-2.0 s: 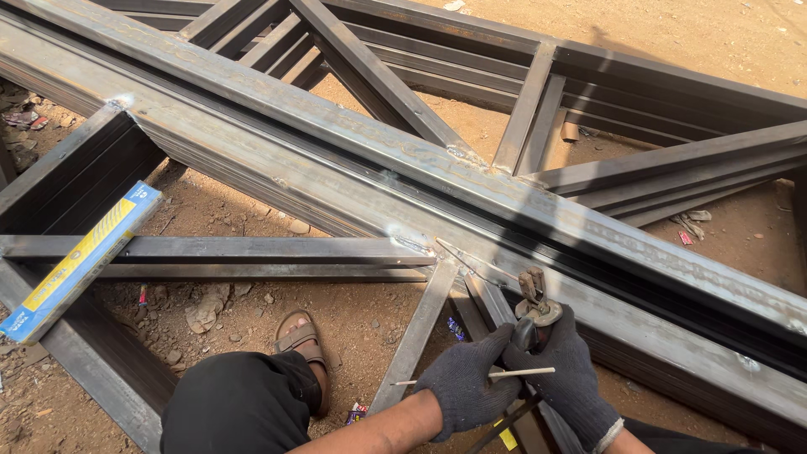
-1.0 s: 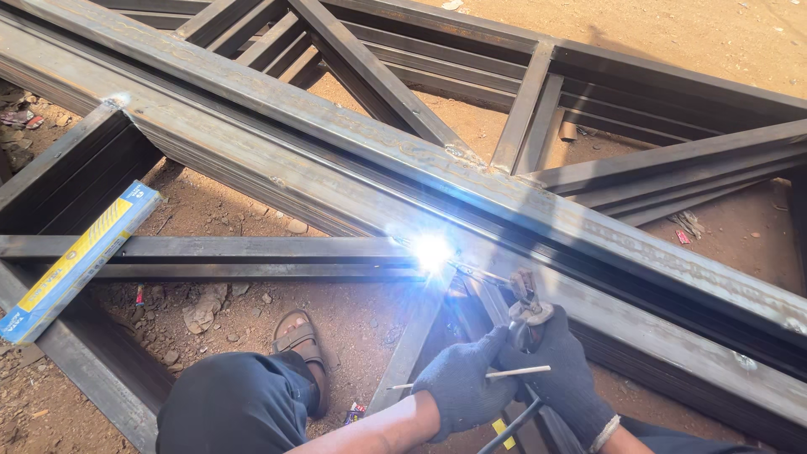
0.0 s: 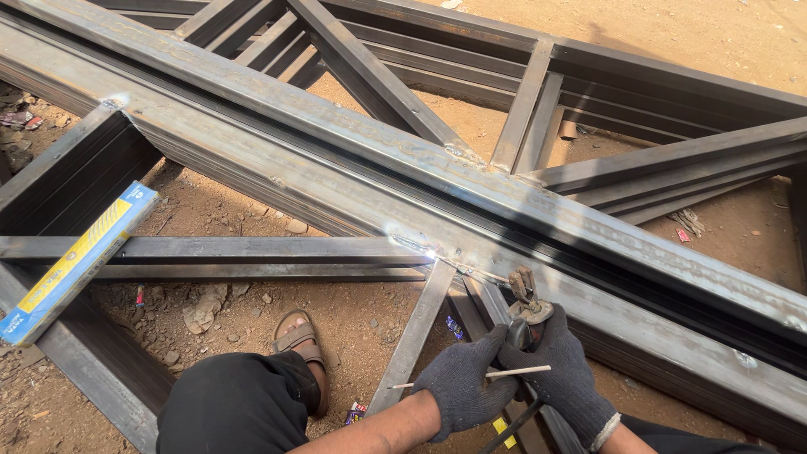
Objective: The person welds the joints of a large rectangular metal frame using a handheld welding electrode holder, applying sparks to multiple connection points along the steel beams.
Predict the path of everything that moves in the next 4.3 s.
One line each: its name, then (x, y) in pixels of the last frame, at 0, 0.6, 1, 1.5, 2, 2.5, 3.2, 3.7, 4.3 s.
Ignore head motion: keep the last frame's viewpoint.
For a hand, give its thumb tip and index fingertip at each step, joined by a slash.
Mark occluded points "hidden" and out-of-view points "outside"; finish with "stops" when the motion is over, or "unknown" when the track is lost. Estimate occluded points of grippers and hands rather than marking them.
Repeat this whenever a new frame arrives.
left hand: (513, 387)/(503, 331) (514, 387)/(505, 329) (513, 385)/(503, 331) (513, 382)/(505, 327) (513, 384)/(503, 327) (512, 381)/(504, 325) (512, 385)/(501, 327) (513, 384)/(501, 330) (505, 380)/(500, 367)

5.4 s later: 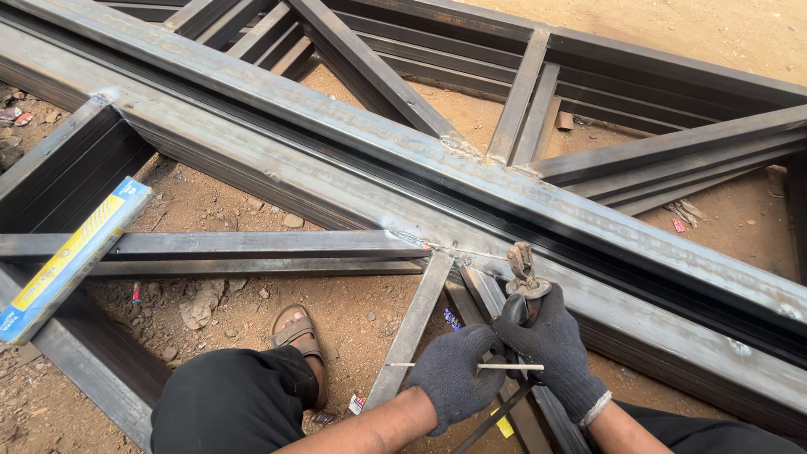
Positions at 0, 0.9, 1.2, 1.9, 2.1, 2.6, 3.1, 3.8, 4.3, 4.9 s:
left hand: (503, 365)/(495, 357) (499, 352)/(500, 328) (496, 349)/(495, 328) (496, 350)/(495, 332) (498, 352)/(498, 336) (499, 354)/(499, 338) (506, 353)/(502, 326) (502, 360)/(502, 313) stops
right hand: (494, 326)/(534, 296) (500, 316)/(537, 301) (493, 315)/(526, 299) (495, 315)/(532, 299) (493, 313)/(530, 302) (494, 315)/(531, 301) (509, 320)/(541, 303) (493, 326)/(527, 295) stops

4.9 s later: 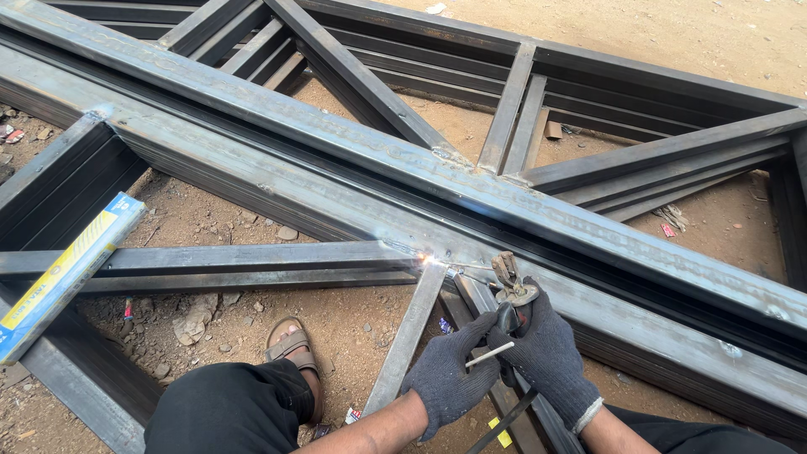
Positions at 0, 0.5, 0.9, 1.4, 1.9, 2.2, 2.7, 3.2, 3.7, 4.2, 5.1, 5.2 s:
welding electrode holder with clamped electrode: (514, 299) (516, 299) (516, 299) (520, 298) (518, 299) (516, 298) (541, 304) (511, 294) (490, 301) (532, 292) (522, 292) (522, 292)
left hand: (501, 366)/(496, 317) (498, 367)/(498, 317) (496, 367)/(496, 318) (497, 367)/(496, 317) (501, 368)/(500, 318) (498, 368)/(496, 317) (502, 367)/(500, 312) (499, 379)/(489, 379) (477, 357)/(482, 356) (499, 372)/(501, 322) (493, 370)/(493, 323) (493, 370)/(491, 322)
right hand: (488, 333)/(530, 290) (488, 332)/(523, 296) (487, 333)/(526, 295) (489, 329)/(531, 290) (491, 328)/(525, 298) (491, 329)/(524, 300) (535, 294)/(525, 302) (492, 329)/(528, 280) (474, 349)/(501, 277) (502, 315)/(535, 299) (496, 314)/(525, 298) (495, 315)/(524, 300)

